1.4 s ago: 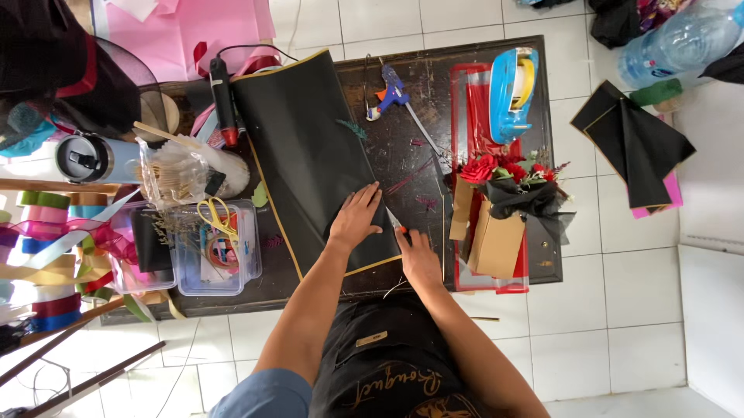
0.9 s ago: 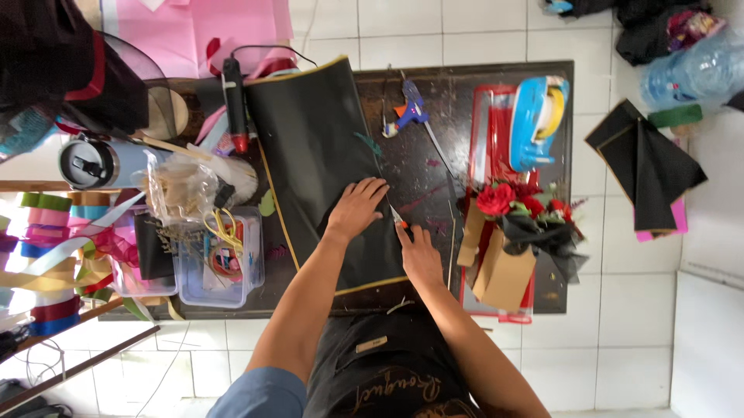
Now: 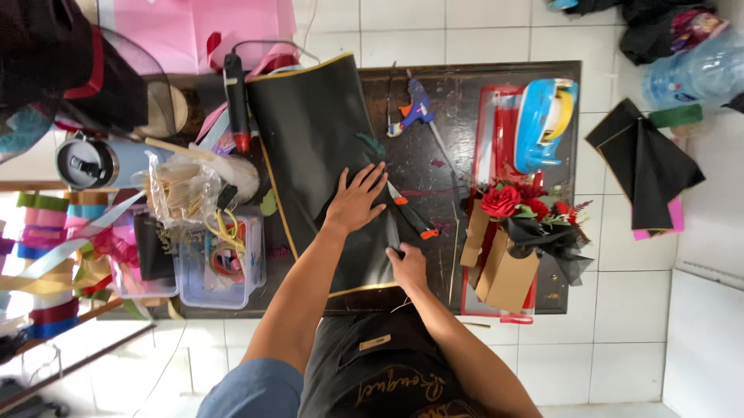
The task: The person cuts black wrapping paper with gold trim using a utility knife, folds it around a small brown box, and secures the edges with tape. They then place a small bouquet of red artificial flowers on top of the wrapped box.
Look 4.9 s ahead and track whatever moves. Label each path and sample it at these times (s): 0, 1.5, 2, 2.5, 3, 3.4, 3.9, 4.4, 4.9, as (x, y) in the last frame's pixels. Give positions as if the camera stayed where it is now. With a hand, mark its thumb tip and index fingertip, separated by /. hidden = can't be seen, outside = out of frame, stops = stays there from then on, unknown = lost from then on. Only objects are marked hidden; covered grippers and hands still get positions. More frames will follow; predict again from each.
black and orange utility knife: (412, 215) (403, 228) (395, 199) (386, 168) (382, 157) (375, 135) (370, 122) (430, 216) (447, 250)
black gold-trimmed wrapping paper sheet: (325, 176) (336, 209) (335, 207) (334, 204) (335, 204) (337, 201) (336, 203) (339, 219) (349, 229)
left hand: (386, 205)/(387, 177) (385, 219)/(385, 183) (376, 187)/(379, 164) (372, 188)/(364, 134) (365, 151)/(364, 126) (365, 151)/(359, 103) (368, 153)/(362, 103) (363, 162)/(361, 135) (330, 254)/(303, 241)
right hand: (385, 252)/(396, 250) (403, 236)/(406, 220) (396, 209)/(401, 194) (387, 177)/(393, 162) (383, 168)/(389, 152) (377, 148)/(383, 131) (372, 134)/(379, 117) (429, 224)/(440, 211) (402, 246)/(419, 236)

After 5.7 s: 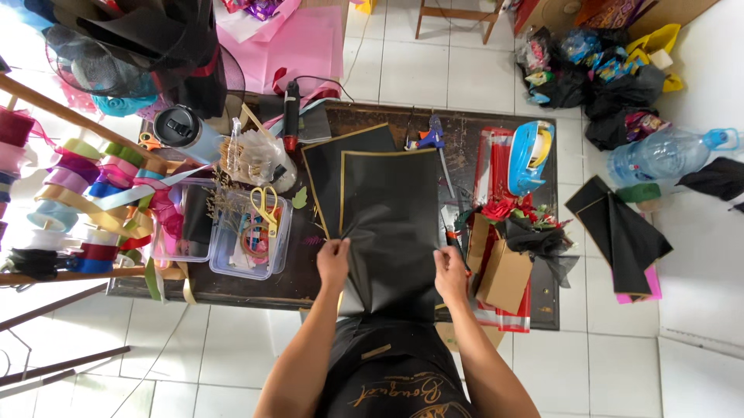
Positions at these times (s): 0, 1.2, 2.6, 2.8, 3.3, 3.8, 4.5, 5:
black gold-trimmed wrapping paper sheet: (389, 232) (429, 238) (376, 253) (379, 253) (370, 253) (374, 248) (369, 251) (368, 247)
left hand: (347, 239)/(346, 244) (367, 241)/(352, 207) (355, 250)/(330, 256) (345, 258)/(342, 262) (328, 256)/(322, 257) (396, 220)/(386, 200) (371, 246)/(364, 223) (379, 251)/(379, 221)
right hand: (436, 250)/(438, 252) (467, 222)/(467, 221) (378, 271)/(372, 243) (382, 275)/(374, 249) (393, 273)/(392, 244) (402, 264)/(407, 235) (432, 235)/(429, 238) (397, 262)/(401, 232)

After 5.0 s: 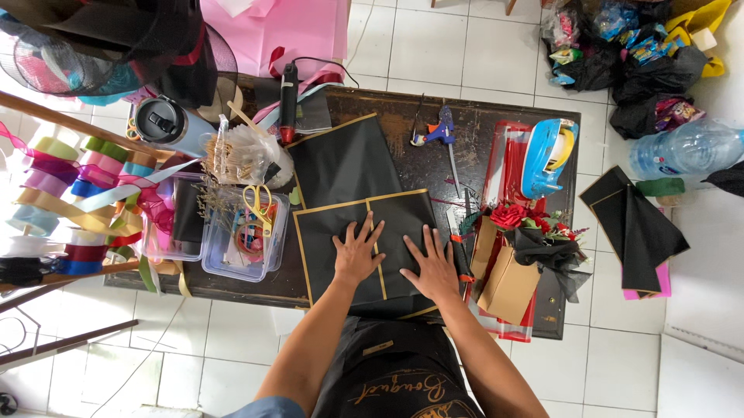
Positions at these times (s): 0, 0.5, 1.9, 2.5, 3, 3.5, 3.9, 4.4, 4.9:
black gold-trimmed wrapping paper sheet: (370, 250) (373, 249) (364, 248) (368, 248) (366, 252) (387, 251) (394, 239) (389, 238) (386, 240)
left hand: (382, 254)/(383, 223) (387, 263)/(389, 223) (365, 267)/(358, 240) (363, 269)/(354, 241) (327, 274)/(291, 268) (373, 262)/(365, 269) (405, 245)/(391, 238) (393, 272)/(380, 238) (385, 277)/(377, 243)
right hand: (400, 267)/(405, 235) (403, 268)/(418, 234) (398, 286)/(395, 249) (412, 284)/(410, 248) stops

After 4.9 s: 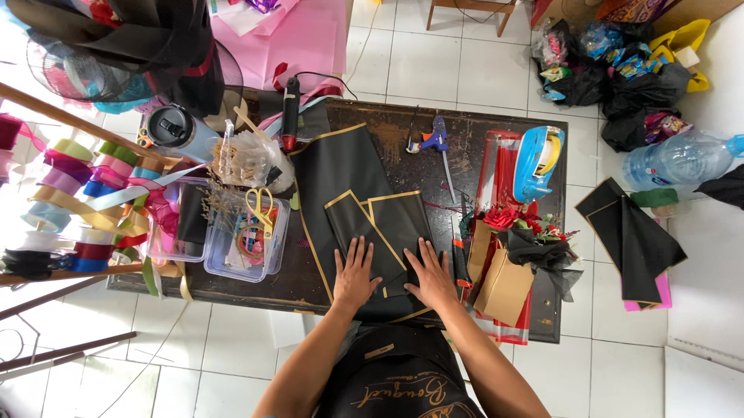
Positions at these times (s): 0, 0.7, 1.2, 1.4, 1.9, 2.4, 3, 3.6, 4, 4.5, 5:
right hand: (405, 283)/(404, 249) (412, 284)/(409, 248) (382, 277)/(391, 256) (382, 274)/(395, 262) (387, 272)/(388, 259) (412, 267)/(420, 258) (420, 255)/(422, 256) (425, 248)/(427, 244) (417, 244)/(416, 240) (392, 232)/(399, 232) (388, 236)/(393, 237)

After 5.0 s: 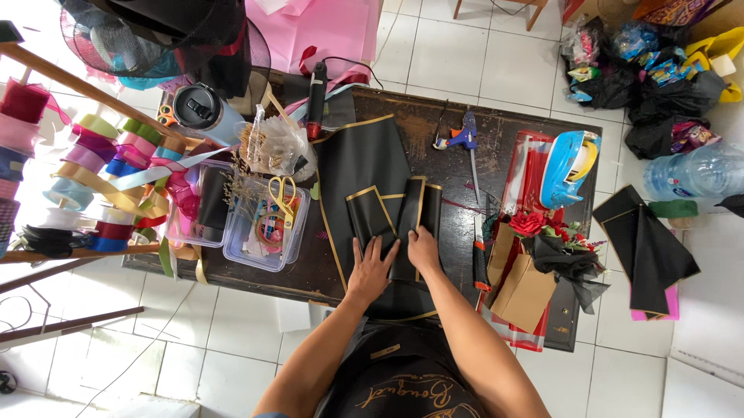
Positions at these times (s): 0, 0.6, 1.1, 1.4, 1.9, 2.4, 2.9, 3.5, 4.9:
left hand: (387, 281)/(397, 239) (388, 280)/(400, 248) (387, 278)/(405, 244) (389, 280)/(400, 246) (399, 281)/(399, 248) (395, 266)/(400, 248) (394, 272)/(399, 247) (393, 271)/(399, 247) (405, 276)/(397, 237)
right hand: (410, 231)/(413, 232) (414, 233)/(421, 219) (419, 229)/(422, 203) (413, 228)/(409, 211) (411, 238)/(409, 226) (412, 253)/(411, 231) (414, 271)/(408, 251) stops

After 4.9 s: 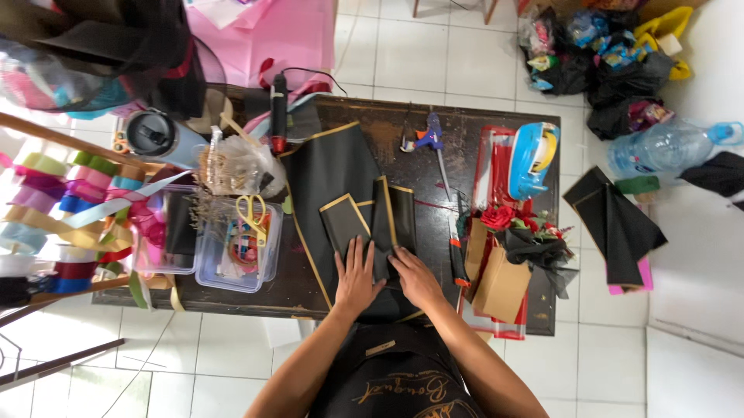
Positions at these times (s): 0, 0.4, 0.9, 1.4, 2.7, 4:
black gold-trimmed wrapping paper sheet: (371, 232) (362, 240) (368, 242) (368, 241) (374, 251) (377, 252)
left hand: (385, 280)/(373, 242) (360, 293)/(345, 252) (362, 295)/(354, 260) (358, 288)/(354, 257) (326, 253)/(318, 253) (343, 266)/(333, 265)
right hand: (398, 272)/(387, 256) (398, 272)/(396, 253) (401, 275)/(397, 257) (402, 276)/(398, 258) (416, 260)/(435, 245) (387, 275)/(383, 249)

